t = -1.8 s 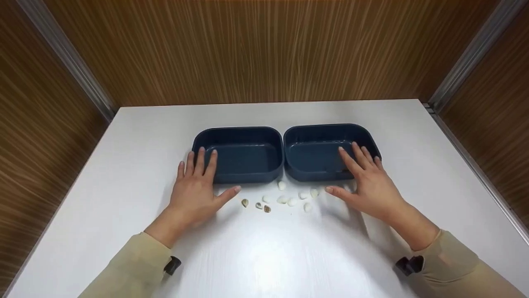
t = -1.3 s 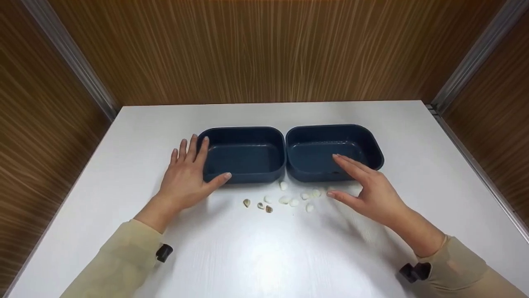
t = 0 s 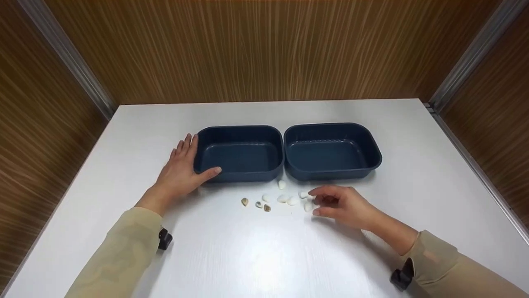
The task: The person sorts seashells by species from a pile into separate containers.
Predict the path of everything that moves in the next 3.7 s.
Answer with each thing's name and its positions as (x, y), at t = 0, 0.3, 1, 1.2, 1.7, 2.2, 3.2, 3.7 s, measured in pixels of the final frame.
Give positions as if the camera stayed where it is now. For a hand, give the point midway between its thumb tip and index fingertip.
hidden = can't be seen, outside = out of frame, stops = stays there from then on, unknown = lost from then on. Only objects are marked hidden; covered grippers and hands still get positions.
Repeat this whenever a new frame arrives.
white seashell: (308, 207) (308, 207) (310, 208) (310, 209) (312, 209) (311, 208) (311, 208) (291, 165)
right hand: (315, 202) (313, 206) (313, 207) (314, 207) (316, 209) (316, 207) (317, 207) (299, 170)

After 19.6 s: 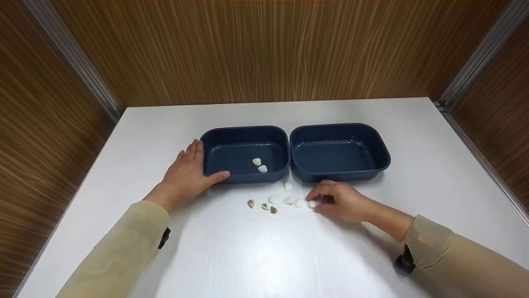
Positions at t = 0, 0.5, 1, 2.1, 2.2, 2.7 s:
white seashell: (312, 204) (315, 204) (314, 204) (294, 162) (290, 155) (273, 140)
right hand: (315, 203) (317, 203) (318, 204) (299, 163) (294, 155) (278, 140)

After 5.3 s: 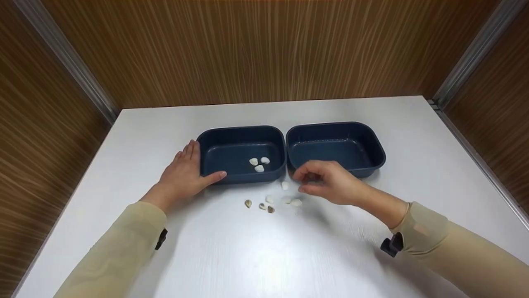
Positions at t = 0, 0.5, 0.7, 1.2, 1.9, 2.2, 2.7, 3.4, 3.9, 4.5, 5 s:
right hand: (301, 184) (303, 196) (303, 198) (302, 201) (301, 201) stops

